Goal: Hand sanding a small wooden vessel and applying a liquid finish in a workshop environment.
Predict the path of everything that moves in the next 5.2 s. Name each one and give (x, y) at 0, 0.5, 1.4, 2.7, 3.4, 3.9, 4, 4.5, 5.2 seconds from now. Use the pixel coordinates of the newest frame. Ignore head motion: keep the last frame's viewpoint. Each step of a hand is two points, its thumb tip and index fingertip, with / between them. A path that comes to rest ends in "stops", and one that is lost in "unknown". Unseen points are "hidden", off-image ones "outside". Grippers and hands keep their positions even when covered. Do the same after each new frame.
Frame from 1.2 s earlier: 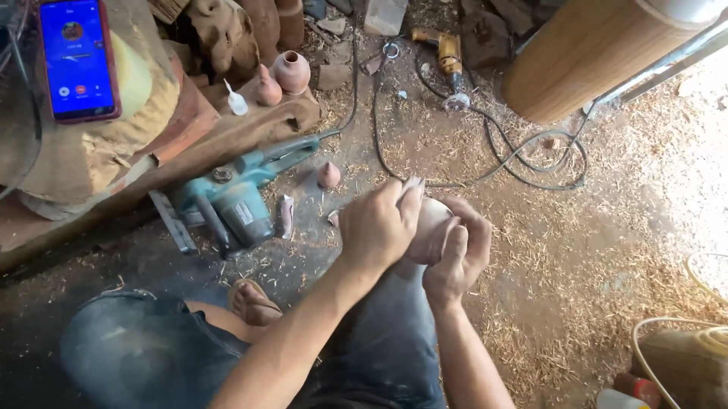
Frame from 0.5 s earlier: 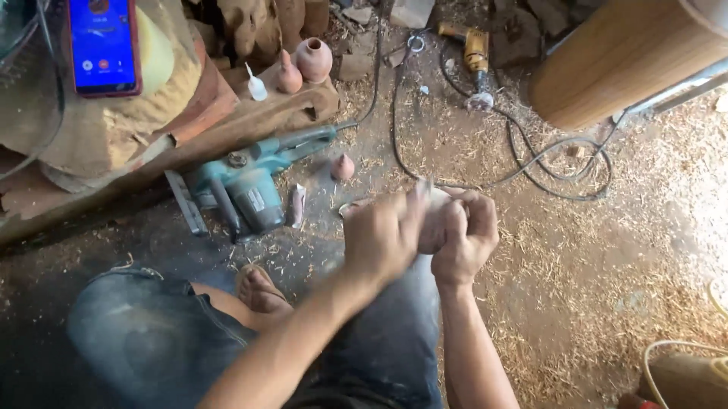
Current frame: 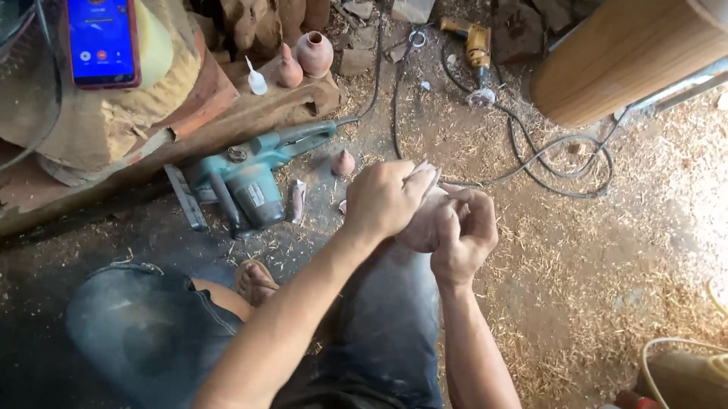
small rounded wooden vessel: (428, 220) (426, 207) (431, 218) (436, 215) (432, 215) (439, 208) (437, 214) (435, 225) (439, 220)
folded piece of sandpaper: (428, 175) (429, 210) (411, 191) (425, 179) (426, 178) (434, 205) (428, 198) (439, 178) (440, 182)
left hand: (427, 171)/(408, 191) (438, 214)/(413, 235) (412, 183)/(403, 213) (430, 179)/(424, 196) (432, 168)/(412, 192) (435, 211)/(435, 193) (430, 198)/(433, 197) (443, 180)/(415, 203) (445, 186)/(422, 206)
right hand: (444, 206)/(450, 198) (446, 198)/(448, 192) (463, 207)/(454, 193) (456, 189)/(462, 175) (456, 194)/(463, 180) (467, 188)/(457, 177) (462, 193)/(455, 181) (456, 207)/(454, 191) (451, 211)/(445, 197)

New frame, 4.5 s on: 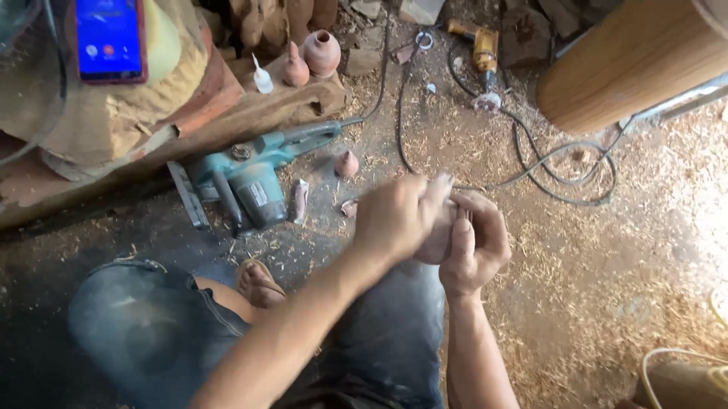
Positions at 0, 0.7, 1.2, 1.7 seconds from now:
folded piece of sandpaper: (442, 185) (444, 190) (431, 211) (429, 181)
left hand: (447, 187)/(418, 210) (448, 195)/(425, 214) (431, 216)/(436, 205) (433, 181)/(409, 200)

